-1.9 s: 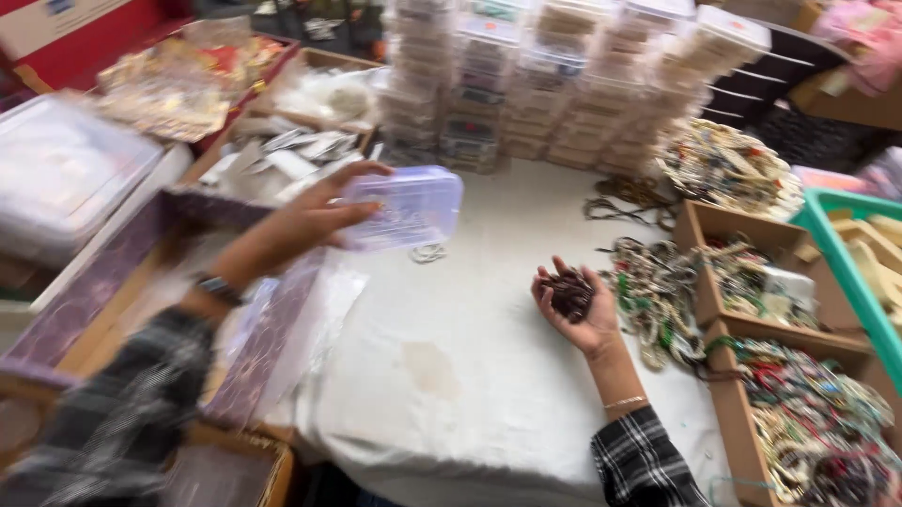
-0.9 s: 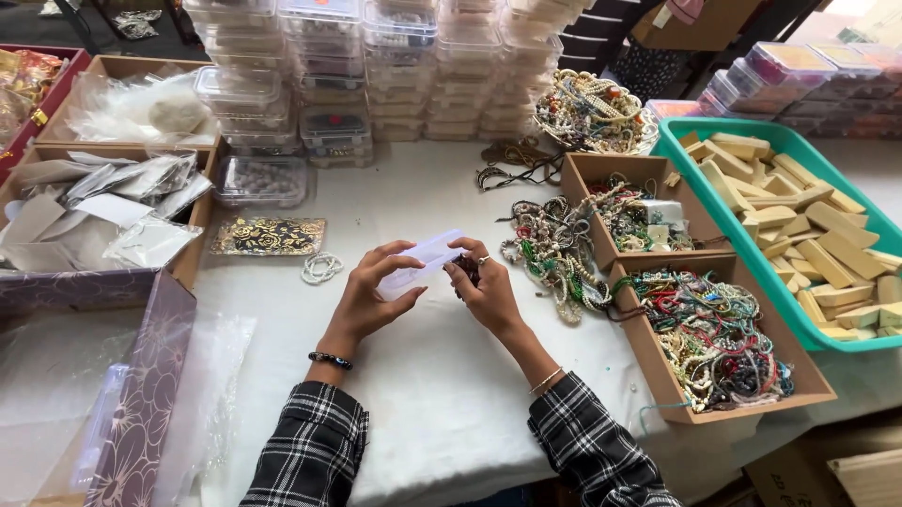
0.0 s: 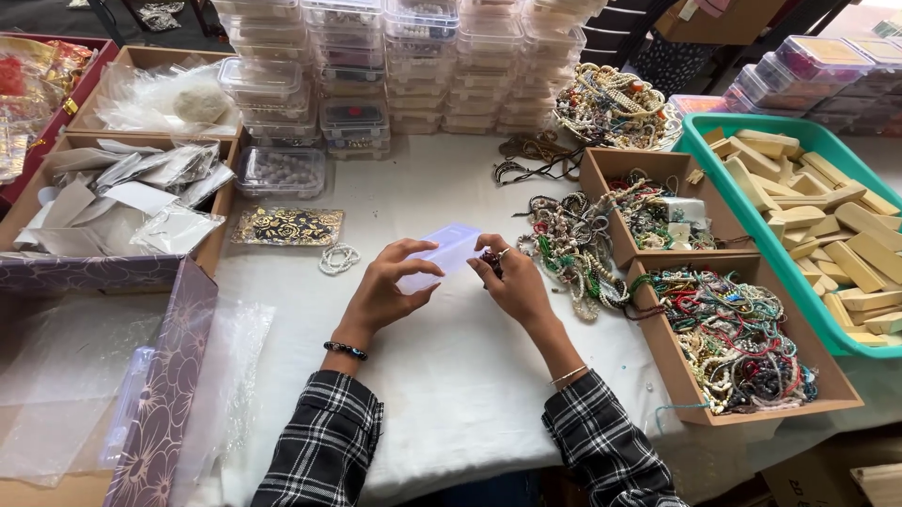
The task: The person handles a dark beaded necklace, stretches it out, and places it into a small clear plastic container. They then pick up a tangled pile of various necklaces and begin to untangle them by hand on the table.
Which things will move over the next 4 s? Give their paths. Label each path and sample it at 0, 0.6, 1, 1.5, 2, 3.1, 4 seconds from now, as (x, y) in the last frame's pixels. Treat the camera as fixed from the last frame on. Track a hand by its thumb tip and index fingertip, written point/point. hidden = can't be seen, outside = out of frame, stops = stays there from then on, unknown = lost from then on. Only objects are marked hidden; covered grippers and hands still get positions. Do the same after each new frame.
small clear plastic container: (440, 258) (420, 227) (434, 240) (403, 238) (473, 305) (479, 308) (481, 304)
dark red beaded necklace: (492, 262) (491, 273) (500, 274) (512, 271) (540, 249) (484, 292) (484, 193)
left hand: (437, 291)/(440, 275) (377, 233)/(391, 215) (444, 300)/(404, 223) (410, 267)/(357, 213) (440, 327)/(438, 264) (451, 337)/(444, 265) (455, 336)/(447, 264)
right hand: (473, 259)/(481, 247) (472, 262)/(482, 260) (499, 249)/(496, 215) (503, 249)/(490, 238) (553, 224)/(542, 214) (504, 247)/(491, 233) (550, 112)/(536, 90)

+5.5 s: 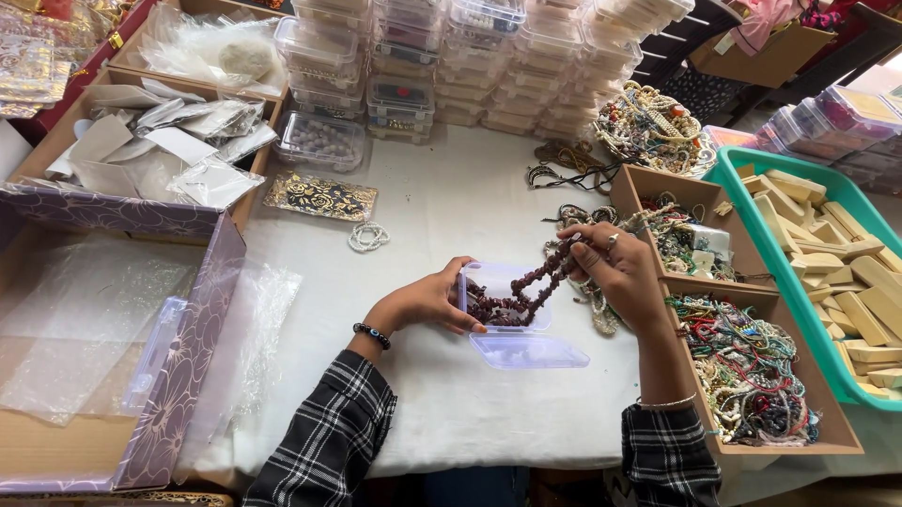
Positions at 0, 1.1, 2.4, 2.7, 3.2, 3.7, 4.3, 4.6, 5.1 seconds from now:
small clear plastic container: (506, 303) (507, 300) (518, 273) (522, 271) (511, 276) (487, 287) (470, 282) (388, 131) (303, 117)
dark red beaded necklace: (519, 299) (506, 297) (521, 279) (524, 278) (512, 284) (481, 296) (465, 301) (380, 136) (298, 116)
left hand: (479, 334)/(475, 261) (483, 317)/(468, 250) (474, 285)/(484, 247) (472, 287)/(483, 247) (469, 283)/(487, 248) (464, 280)/(479, 245) (460, 275)/(431, 234) (360, 224)/(359, 234) (342, 231)/(344, 233)
right hand: (575, 244)/(561, 236) (556, 305)/(537, 268) (536, 287)/(548, 263) (536, 286)/(547, 260) (536, 287)/(544, 258) (540, 289)/(539, 256) (489, 254)/(493, 216) (433, 147)/(429, 144) (328, 155)/(369, 131)

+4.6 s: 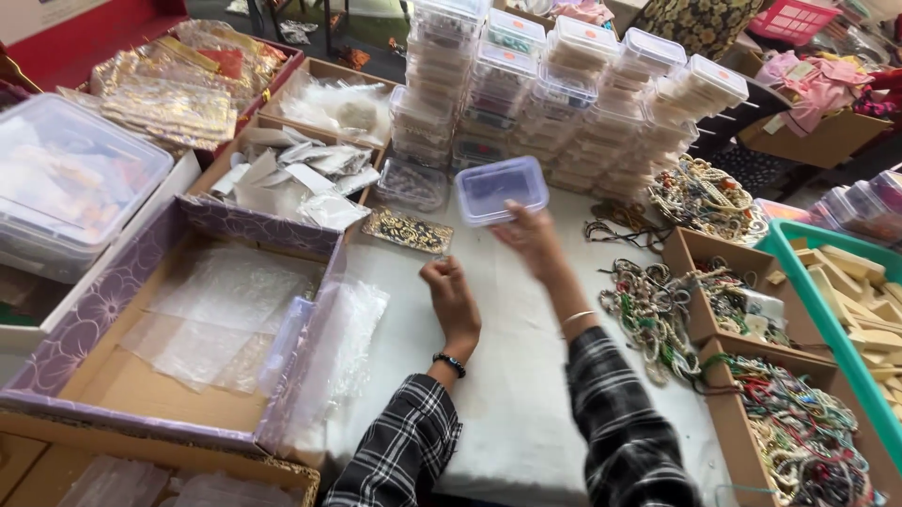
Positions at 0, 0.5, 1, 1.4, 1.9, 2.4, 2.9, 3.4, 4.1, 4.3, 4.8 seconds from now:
small clear plastic container: (502, 190) (423, 175) (439, 177) stops
dark red beaded necklace: (502, 194) (431, 173) (472, 181) (472, 181) (472, 181) (472, 181) (472, 181) (472, 181) hidden hidden hidden
tangled pile of assorted necklaces: (647, 310) (647, 310) (647, 310) (669, 324) (557, 312) (564, 314) (562, 313) (566, 313) (588, 300) stops
cream beaded necklace: hidden hidden hidden hidden (655, 292) (619, 289) (548, 279) (548, 279) (592, 281) (597, 283) (607, 256)
left hand: (454, 262)/(448, 271) (436, 267)/(433, 269) (447, 272)/(435, 268) (494, 283)/(485, 277) (517, 319)/(511, 281) (484, 303)/(496, 275) (478, 298)/(493, 275) (474, 300)/(492, 274) (528, 285)/(540, 266) (518, 273)/(551, 273) (569, 337)/(583, 340)
right hand: (517, 203)/(511, 200) (421, 202)/(456, 185) (548, 255)/(545, 250) (604, 295)/(615, 280) (564, 281)/(559, 271) (627, 286)/(636, 278) (611, 283)/(608, 264) (596, 297)/(599, 287) (654, 289)/(638, 275) (669, 292)/(643, 266) (678, 227)/(685, 176)

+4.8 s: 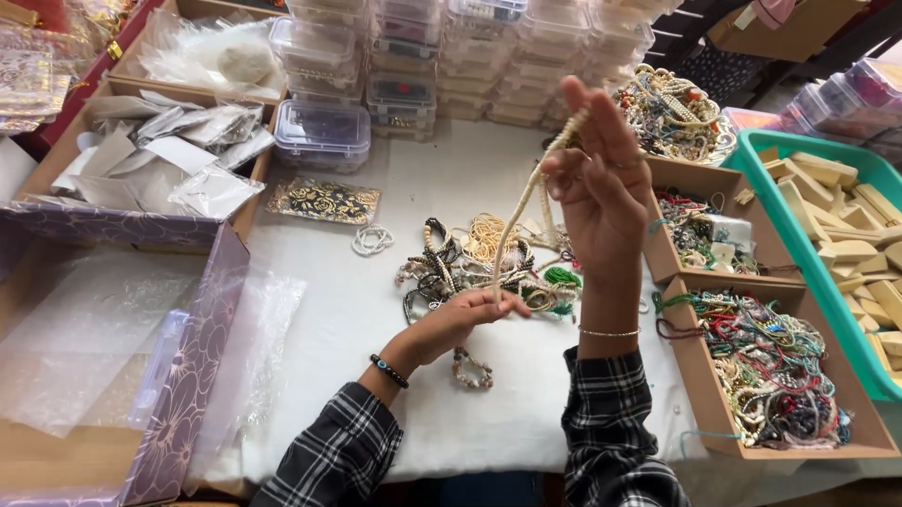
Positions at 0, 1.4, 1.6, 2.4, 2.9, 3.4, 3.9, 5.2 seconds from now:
cream beaded necklace: (524, 204) (458, 225) (460, 230) (465, 234) (462, 233) stops
left hand: (502, 298)/(522, 297) (425, 249)/(392, 213) (424, 248)/(391, 234) (440, 256)/(442, 235) (442, 247)/(439, 228) (444, 247)/(439, 224) (444, 250)/(439, 226) (448, 253)/(451, 239)
right hand: (594, 162)/(598, 93) (485, 241)/(482, 226) (491, 222)/(480, 210) (497, 227)/(491, 217) (468, 250)/(467, 240) (459, 257)/(459, 246) stops

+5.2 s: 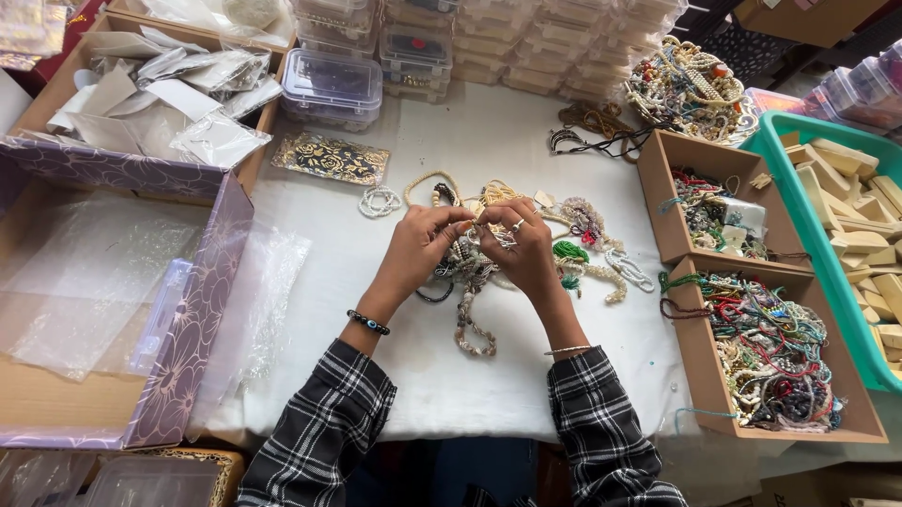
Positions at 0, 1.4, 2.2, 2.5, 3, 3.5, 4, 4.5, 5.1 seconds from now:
left hand: (469, 224)/(472, 210) (466, 225)/(463, 221) (470, 237)/(469, 229) (473, 233)/(471, 224) (467, 225)/(466, 220) stops
right hand: (482, 230)/(484, 221) (478, 224)/(480, 217) (487, 221)/(484, 237) (498, 212)/(483, 244) (490, 221)/(479, 216) (485, 221)/(484, 204) (475, 230)/(478, 209) (477, 232)/(482, 212) (473, 234)/(474, 211)

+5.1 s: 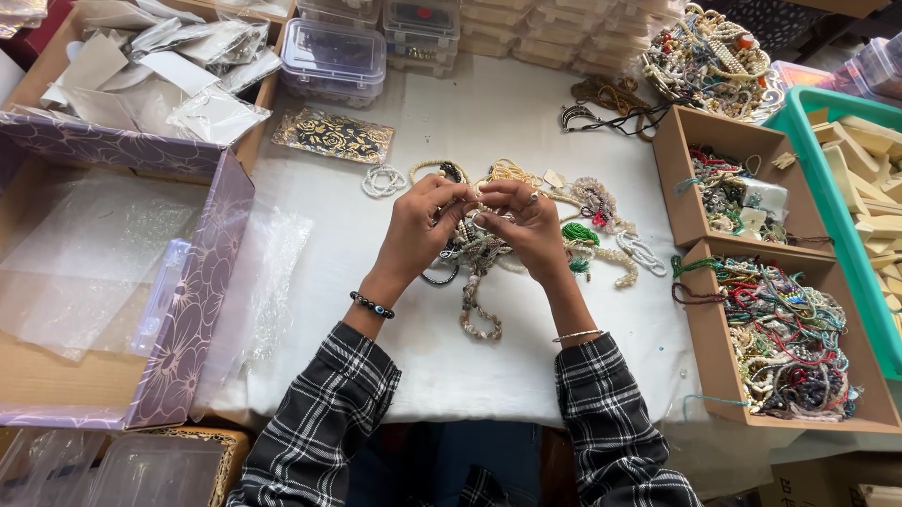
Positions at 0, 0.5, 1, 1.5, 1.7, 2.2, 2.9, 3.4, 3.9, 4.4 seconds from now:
left hand: (470, 204)/(474, 195) (467, 206)/(473, 201) (468, 205)/(469, 199) (469, 205)/(470, 199) (471, 206)/(471, 197) (458, 188)/(463, 169) (466, 199)/(472, 190) (468, 198)/(461, 175) (467, 195)/(437, 184) (467, 200)/(456, 171)
right hand: (481, 214)/(483, 190) (478, 216)/(476, 212) (476, 215)/(477, 208) (475, 217)/(473, 209) (481, 211)/(475, 209) (488, 205)/(486, 201) (479, 209)/(482, 203) (480, 206)/(486, 202) (482, 202)/(482, 203) (491, 195)/(485, 196)

